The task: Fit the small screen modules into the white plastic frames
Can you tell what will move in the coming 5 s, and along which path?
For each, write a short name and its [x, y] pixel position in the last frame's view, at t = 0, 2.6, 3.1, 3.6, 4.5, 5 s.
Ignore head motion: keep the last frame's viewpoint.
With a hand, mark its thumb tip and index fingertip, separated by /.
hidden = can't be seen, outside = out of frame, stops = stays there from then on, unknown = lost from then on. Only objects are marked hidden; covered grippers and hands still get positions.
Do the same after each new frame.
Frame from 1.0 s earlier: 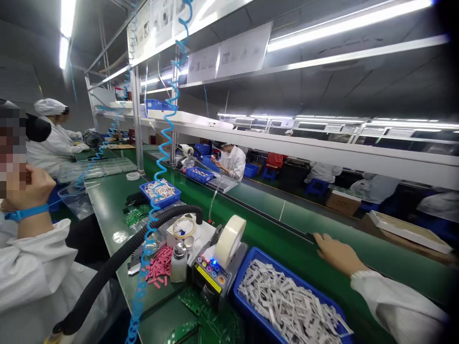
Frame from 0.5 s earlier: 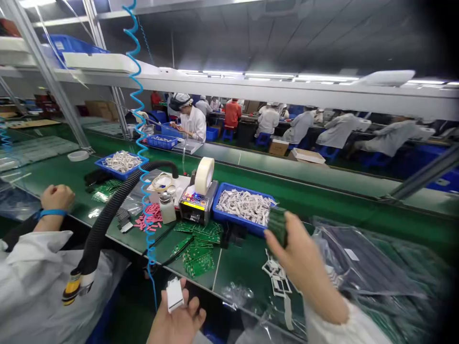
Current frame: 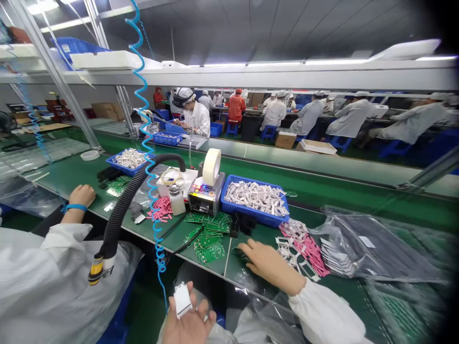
stack of green circuit boards: [242, 254] hidden [227, 246] [233, 252] [244, 247] [244, 247]
white plastic frame with screen module: [182, 299] hidden [189, 289] [195, 286] [218, 281] [216, 280]

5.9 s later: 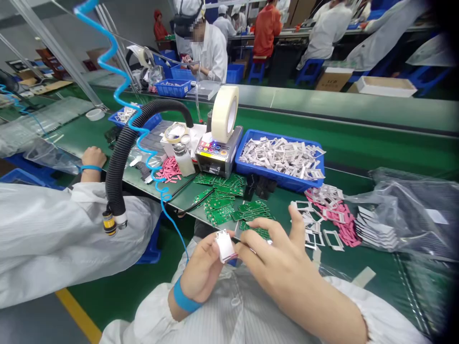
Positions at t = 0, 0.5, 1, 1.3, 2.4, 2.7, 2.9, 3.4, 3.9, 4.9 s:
white plastic frame with screen module: [225, 246] [204, 236] [213, 242] [197, 237] [160, 231] [204, 232] [210, 233] [213, 239] [202, 234] [214, 220]
pink connector strip: [231, 257] [209, 245] [218, 243] [200, 238] hidden hidden hidden hidden hidden [216, 229]
small piece of clear tape: hidden hidden hidden hidden [212, 171] [203, 257] [213, 247] [217, 247] hidden hidden
left hand: [219, 241]/[233, 233] [197, 234]/[208, 225] [210, 251]/[212, 232] [193, 246]/[195, 233] [159, 233]/[155, 223] [202, 233]/[204, 223] [207, 240]/[212, 226] [208, 243]/[212, 226] [208, 240]/[209, 232] [210, 215]/[214, 212]
right hand: [248, 243]/[241, 251] [216, 252]/[215, 242] [217, 243]/[217, 239] [201, 235]/[203, 234] [213, 169]/[213, 175] [209, 246]/[213, 256] [216, 241]/[217, 251] [223, 228]/[222, 236] [203, 274]/[201, 236] [245, 209]/[249, 213]

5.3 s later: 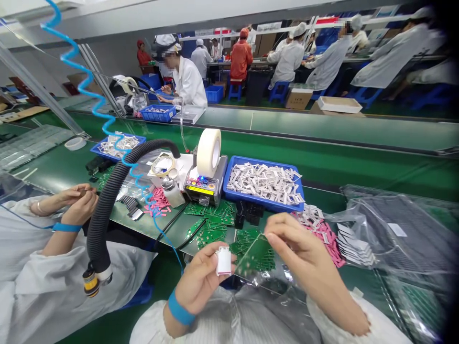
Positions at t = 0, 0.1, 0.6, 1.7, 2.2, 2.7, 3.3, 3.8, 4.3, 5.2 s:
green circuit board: [251, 252] [245, 268] [244, 229] [231, 243] [305, 162] [323, 172] stops
white plastic frame: hidden hidden hidden hidden hidden hidden hidden hidden [226, 264] [180, 278]
left hand: [218, 256]/[224, 246] [224, 258]/[231, 250] [219, 254]/[227, 245] [237, 248]/[236, 229] unknown
right hand: [262, 232]/[259, 239] [248, 234]/[248, 246] [259, 230]/[251, 230] [236, 257]/[239, 257] [306, 161]/[308, 157] [349, 146]/[338, 148] [296, 196]/[295, 192] unknown

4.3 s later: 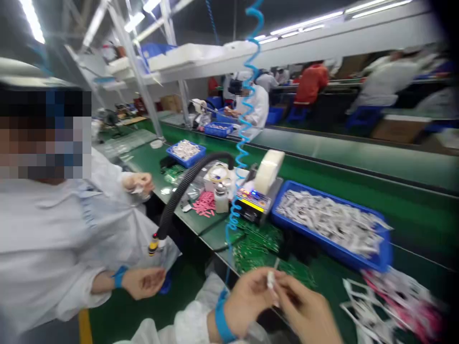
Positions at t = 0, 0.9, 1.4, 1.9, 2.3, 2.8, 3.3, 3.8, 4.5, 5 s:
white plastic frame: [271, 282] [215, 278] [157, 261] [183, 280] [238, 319] outside outside [263, 296] [273, 315] [271, 325]
small dark glass screen: hidden [328, 259] [253, 266] [175, 274] [261, 311] [306, 334] [298, 325] [274, 290] [290, 314] [293, 315]
left hand: [278, 298]/[281, 273] [213, 274]/[217, 268] [161, 259]/[161, 252] unknown

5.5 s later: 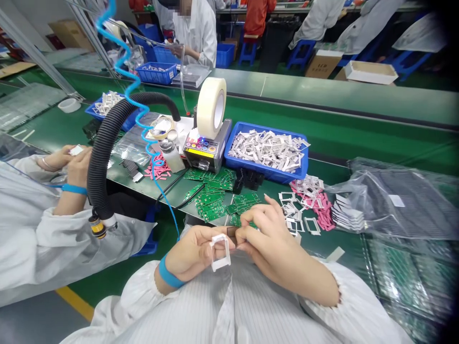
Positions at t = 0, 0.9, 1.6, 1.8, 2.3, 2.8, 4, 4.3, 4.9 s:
white plastic frame: [220, 251] [210, 245] [205, 240] [214, 234] [228, 237] [229, 239] [229, 233] stops
small dark glass screen: [232, 233] [227, 232] [225, 230] [220, 233] [229, 238] [229, 239] [229, 232] stops
left hand: [216, 252]/[235, 251] [202, 236]/[226, 239] [199, 232]/[222, 234] [207, 231]/[225, 223] [221, 236]/[237, 235] [221, 233]/[239, 235] [222, 226]/[229, 218] stops
right hand: [245, 237]/[242, 244] [250, 245]/[251, 231] [232, 235]/[231, 220] [230, 234]/[232, 223] [240, 238]/[239, 230] [238, 242]/[236, 232] [312, 173]/[313, 169] [309, 177]/[309, 175] [318, 179]/[318, 177]

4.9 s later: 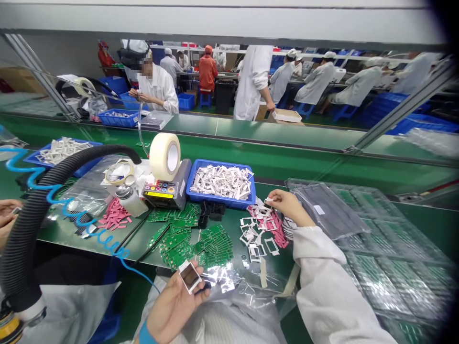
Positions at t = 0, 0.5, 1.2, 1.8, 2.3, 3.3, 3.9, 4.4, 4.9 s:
white plastic frame: [190, 277] [189, 277] [194, 282] [187, 303] [175, 286] [182, 274] [184, 269] [187, 271] [176, 269]
small dark glass screen: [190, 276] [189, 276] [194, 281] [187, 301] [175, 285] hidden hidden hidden hidden
white backlight panel: [268, 204] [260, 198] [211, 255] [193, 278] [190, 269] [184, 273] [183, 266] [186, 268] [176, 266]
left hand: [182, 274]/[191, 261] [181, 274]/[190, 262] [182, 282]/[201, 268] [178, 306]/[199, 292] [162, 277]/[183, 271] [181, 286]/[190, 259] [177, 264]/[188, 256] [179, 264]/[190, 258] [167, 266]/[185, 256]
right hand: [265, 201]/[266, 199] [256, 198]/[257, 196] [214, 252]/[216, 235] [197, 270]/[187, 272] [233, 265]/[237, 270] [190, 280]/[182, 273] [236, 235]/[231, 227] [275, 232]/[276, 235] unknown

